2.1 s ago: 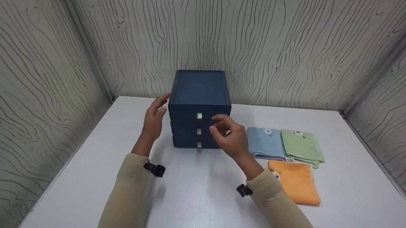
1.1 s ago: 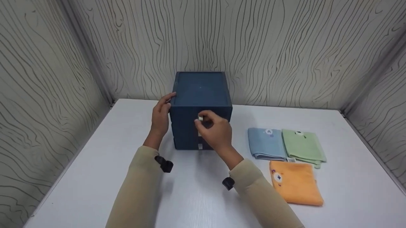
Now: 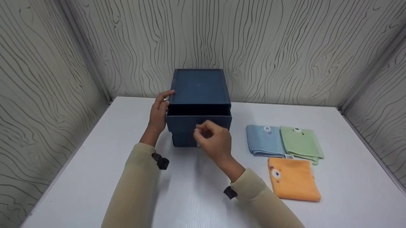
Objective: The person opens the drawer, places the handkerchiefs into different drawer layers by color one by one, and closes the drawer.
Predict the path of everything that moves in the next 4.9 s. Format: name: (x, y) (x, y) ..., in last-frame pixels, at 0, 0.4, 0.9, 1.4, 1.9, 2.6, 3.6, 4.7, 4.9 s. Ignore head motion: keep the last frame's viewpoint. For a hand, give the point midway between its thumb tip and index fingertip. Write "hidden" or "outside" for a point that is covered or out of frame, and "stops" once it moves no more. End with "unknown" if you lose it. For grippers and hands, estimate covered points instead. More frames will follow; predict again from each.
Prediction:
dark blue drawer with pull tab: (199, 123) (199, 125) (199, 128) (199, 130) (199, 133) stops
right hand: (202, 135) (202, 142) (202, 148) (202, 151) (203, 155) (201, 159) (249, 133) (256, 141) (256, 143)

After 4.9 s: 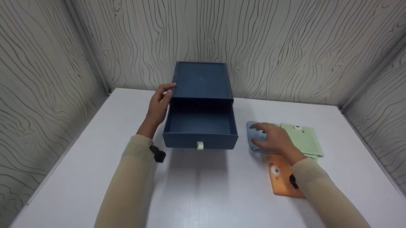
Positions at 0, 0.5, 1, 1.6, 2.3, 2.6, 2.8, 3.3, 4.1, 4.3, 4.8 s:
light blue folded handkerchief: (261, 136) (261, 136) (264, 135) (264, 135) (264, 135) (263, 134) (263, 134) (264, 131) (264, 120) (262, 115) (258, 108)
right hand: (256, 139) (254, 145) (254, 149) (257, 149) (257, 147) (260, 145) (261, 144) (269, 134) (276, 117) (275, 113) (276, 106)

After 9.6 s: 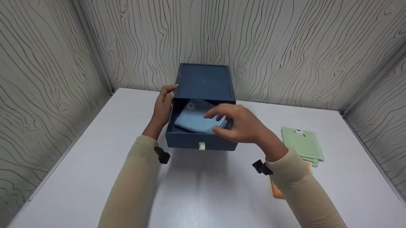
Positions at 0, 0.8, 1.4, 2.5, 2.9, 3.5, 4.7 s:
right hand: (214, 129) (219, 146) (209, 157) (203, 155) (204, 155) (205, 154) (205, 147)

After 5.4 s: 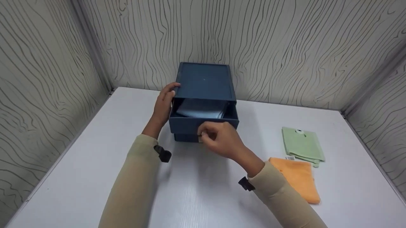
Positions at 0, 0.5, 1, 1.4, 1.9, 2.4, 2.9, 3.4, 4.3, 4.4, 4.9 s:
dark blue drawer with pull tab: (204, 124) (203, 118) (204, 115) (204, 113) (204, 110) stops
right hand: (206, 140) (205, 134) (205, 130) (206, 127) (206, 124) (205, 120) (205, 120) (204, 134) stops

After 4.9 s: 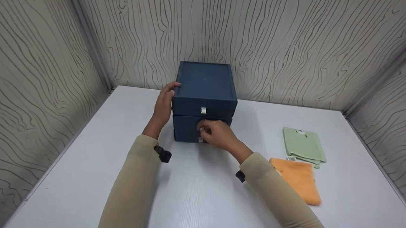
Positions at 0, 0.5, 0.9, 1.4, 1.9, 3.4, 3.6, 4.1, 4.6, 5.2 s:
dark blue drawer with pull tab: (202, 125) (202, 128) (202, 129) (201, 132) (202, 134) (202, 142) (201, 142) (201, 143) stops
right hand: (205, 137) (205, 141) (205, 145) (205, 149) (205, 154) (205, 172) (205, 172) (204, 175) (204, 178) (207, 176)

